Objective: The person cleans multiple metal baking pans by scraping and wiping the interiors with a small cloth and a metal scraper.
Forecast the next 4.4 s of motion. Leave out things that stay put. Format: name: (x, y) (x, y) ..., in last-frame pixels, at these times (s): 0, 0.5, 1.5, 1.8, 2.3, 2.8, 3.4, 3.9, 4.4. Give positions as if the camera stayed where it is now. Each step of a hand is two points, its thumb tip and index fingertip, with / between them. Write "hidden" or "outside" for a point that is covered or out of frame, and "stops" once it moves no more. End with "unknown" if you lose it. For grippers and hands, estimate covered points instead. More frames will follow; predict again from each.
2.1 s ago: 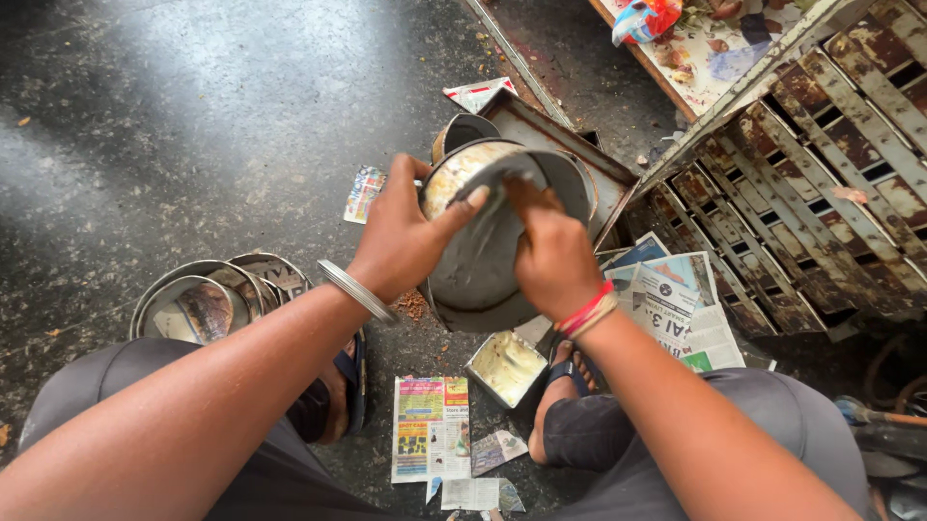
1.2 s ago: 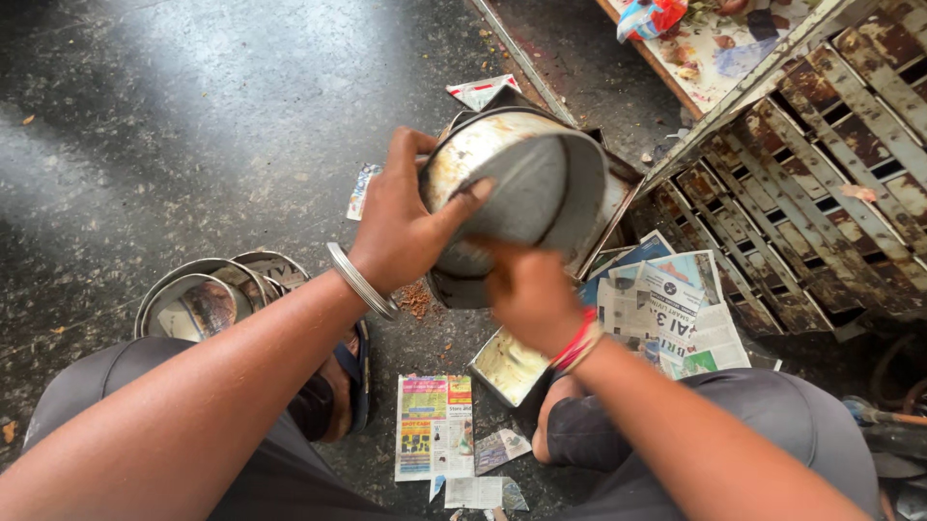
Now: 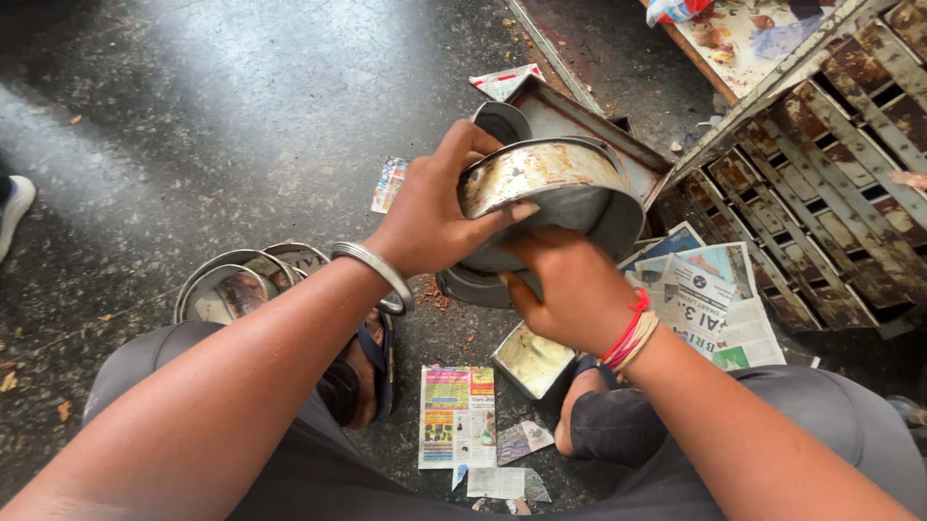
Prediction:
round metal cake pan: (543, 217) (562, 225) (561, 127) (534, 189) (544, 205) (547, 198) (489, 212) (540, 175) (494, 173)
left hand: (530, 216)/(495, 155) (534, 213)/(505, 158) (529, 185)/(497, 100) (462, 169)/(466, 141) (499, 188)/(482, 152) (509, 178)/(486, 148) (463, 146)/(437, 144) (497, 184)/(467, 126) (480, 165)/(458, 88)
right hand: (500, 293)/(509, 269) (490, 323)/(500, 290) (522, 268)/(501, 240) (492, 290)/(474, 250) (468, 298)/(465, 248) (477, 304)/(477, 265) (451, 325)/(437, 282) (495, 278)/(479, 250) (490, 286)/(466, 264)

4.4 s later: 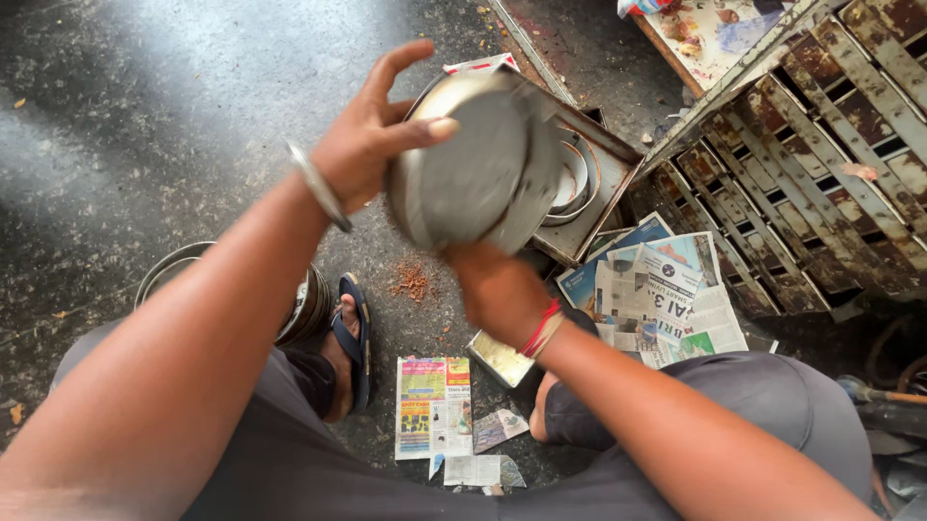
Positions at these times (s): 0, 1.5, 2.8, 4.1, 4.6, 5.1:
round metal cake pan: (475, 164) (375, 160) (318, 159) (372, 175) (402, 184) (401, 182)
left hand: (462, 155)/(441, 76) (371, 121)/(347, 68) (291, 128)/(256, 73) (366, 157)/(352, 96) (407, 169)/(398, 112) (397, 164)/(392, 103)
right hand: (469, 277)/(446, 255) (518, 341)/(515, 323) (497, 340)/(476, 314) (625, 255)/(621, 253) (449, 358)/(445, 352) (452, 361)/(449, 351)

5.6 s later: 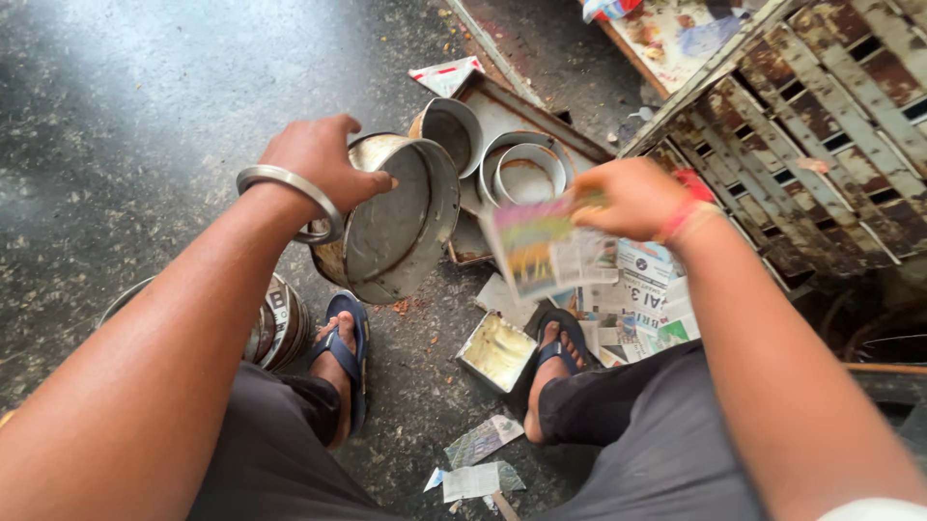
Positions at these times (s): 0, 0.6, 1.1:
round metal cake pan: (385, 217) (502, 195) (509, 202)
colourful newspaper piece: (550, 246) (560, 182) (556, 200)
left hand: (389, 184)/(356, 129) (454, 153)/(438, 171) (478, 156)/(451, 160)
right hand: (577, 224)/(571, 202) (530, 256)/(529, 236) (510, 285)/(506, 262)

